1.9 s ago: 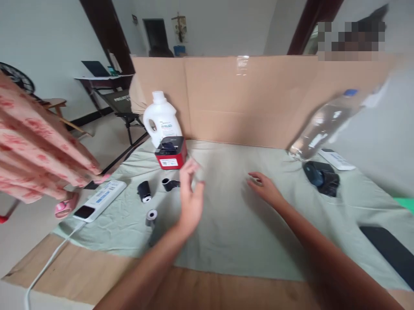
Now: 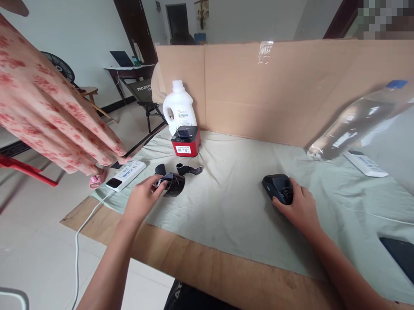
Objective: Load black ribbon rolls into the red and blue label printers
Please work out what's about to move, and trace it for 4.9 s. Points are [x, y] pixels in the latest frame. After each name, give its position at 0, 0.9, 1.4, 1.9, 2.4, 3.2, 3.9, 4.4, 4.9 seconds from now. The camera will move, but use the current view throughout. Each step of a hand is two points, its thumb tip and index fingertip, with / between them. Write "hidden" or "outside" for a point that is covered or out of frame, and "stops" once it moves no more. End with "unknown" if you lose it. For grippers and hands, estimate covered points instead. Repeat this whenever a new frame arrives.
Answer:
dark blue label printer: [278, 188] [278, 189] [278, 188] [279, 188] [261, 190] [259, 194] [260, 196] [259, 195] [257, 195]
black ribbon roll: hidden hidden hidden hidden hidden hidden [259, 190] [259, 187] [264, 171]
left hand: [166, 183]/[165, 181] [158, 168]/[153, 170] [165, 171]/[158, 168] [169, 173]/[158, 173] [247, 193]/[252, 181] [238, 192]/[248, 188] [242, 192]/[248, 187] stops
right hand: [275, 195]/[289, 179] [276, 196]/[290, 179] [276, 196]/[290, 179] [276, 196]/[293, 178] [253, 192]/[274, 171] [273, 181]/[267, 177] [273, 180]/[266, 177] [262, 185]/[261, 183] [266, 173]/[265, 173]

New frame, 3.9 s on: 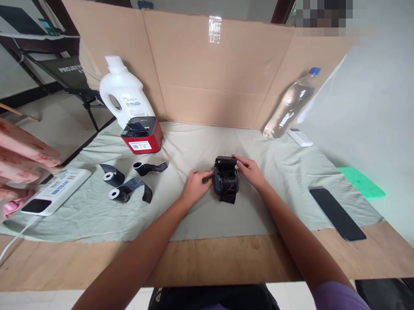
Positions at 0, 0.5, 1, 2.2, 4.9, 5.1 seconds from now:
black ribbon roll: [118, 195] [118, 195] [118, 195] [118, 195] [213, 159] [221, 165]
black ribbon roll: [226, 173] [226, 170] [227, 155] [192, 155] [158, 176] [158, 176]
left hand: [211, 179]/[216, 172] [211, 181]/[216, 171] [210, 182]/[215, 172] [192, 160]/[184, 149] [205, 170]/[202, 168] [212, 179]/[209, 162]
right hand: [236, 162]/[231, 160] [228, 168]/[227, 167] [229, 156]/[229, 157] [191, 148]/[193, 154] [218, 155]/[214, 157] [225, 158]/[220, 163]

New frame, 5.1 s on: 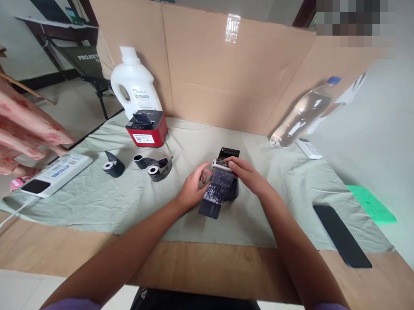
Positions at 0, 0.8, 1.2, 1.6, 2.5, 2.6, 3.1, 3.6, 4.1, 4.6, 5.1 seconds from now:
dark blue label printer: [229, 183] [229, 183] [229, 183] [226, 183] [226, 183] [226, 185] [225, 185] [224, 184] [247, 151] [294, 162] [293, 161]
black ribbon roll: [222, 168] [221, 172] [231, 167] [225, 171] [227, 176] hidden hidden hidden hidden hidden hidden
left hand: [211, 182]/[210, 163] [214, 173]/[221, 177] [217, 180]/[220, 176] [225, 204]/[227, 193] [222, 210]/[221, 210] [222, 210]/[221, 211] [221, 210]/[221, 211] [219, 177]/[220, 180] [245, 148]/[242, 158] [292, 157]/[288, 165] [276, 167]/[270, 174]
right hand: [227, 162]/[222, 166] [218, 178]/[210, 170] [235, 171]/[229, 165] [229, 172]/[223, 167] [237, 170]/[231, 162] [236, 177]/[229, 170] [229, 176]/[226, 166] [236, 180]/[233, 173] [267, 143]/[256, 139] [321, 158]/[302, 156] [314, 146]/[309, 147]

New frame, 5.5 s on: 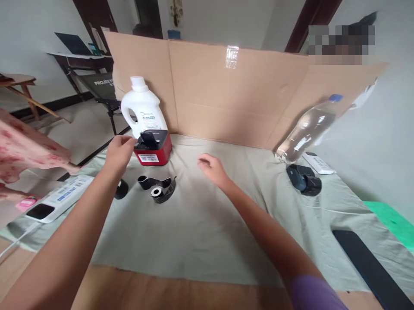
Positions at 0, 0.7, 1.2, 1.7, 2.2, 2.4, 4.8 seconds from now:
red and black label printer: [153, 148] [176, 147] [225, 191] [226, 195] [225, 195] [225, 195] hidden
left hand: [137, 140]/[134, 142] [162, 148]/[163, 141] [214, 211]/[205, 183] [208, 206]/[210, 191] [206, 200]/[208, 201] [204, 191]/[205, 202] unknown
right hand: [197, 163]/[194, 162] [175, 161]/[187, 141] [226, 216]/[238, 188] [230, 216]/[245, 189] [231, 215]/[243, 191] [230, 215]/[244, 190] [144, 168]/[139, 165]

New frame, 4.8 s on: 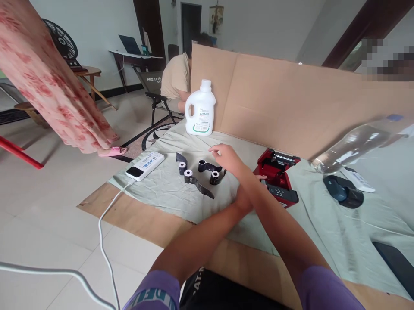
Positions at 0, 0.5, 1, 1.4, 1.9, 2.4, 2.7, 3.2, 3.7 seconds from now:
red and black label printer: hidden [277, 182] [277, 183] [288, 189] [288, 188] [286, 187] [286, 186] [280, 186] [276, 188]
black ribbon roll: [215, 177] [218, 175] [262, 174] [288, 175] [279, 180] [279, 182] [285, 186] hidden hidden
right hand: [214, 153]/[207, 150] [222, 179]/[216, 172] [269, 177]/[270, 171] [289, 175]/[288, 171] [279, 180]/[267, 174] [276, 178]/[267, 173] [303, 163]/[297, 165] [296, 180]/[293, 168] [292, 187]/[288, 172]

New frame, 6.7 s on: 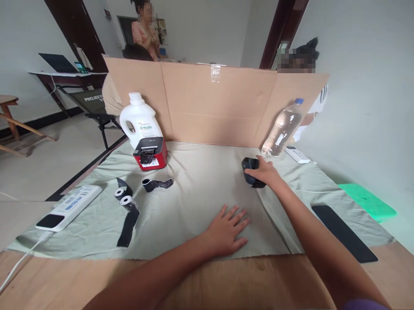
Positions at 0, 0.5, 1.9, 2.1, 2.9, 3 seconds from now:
dark blue label printer: [253, 171] [218, 181] stops
left hand: [249, 241]/[250, 220] [248, 244]/[248, 225] [210, 178]/[208, 180] [210, 175]/[211, 177] [207, 177]/[210, 170] [207, 180]/[210, 171]
right hand: [245, 170]/[257, 158] [207, 180]/[219, 169] [231, 171]/[225, 175] [232, 171]/[226, 174] [225, 168]/[223, 167] [223, 171]/[221, 170]

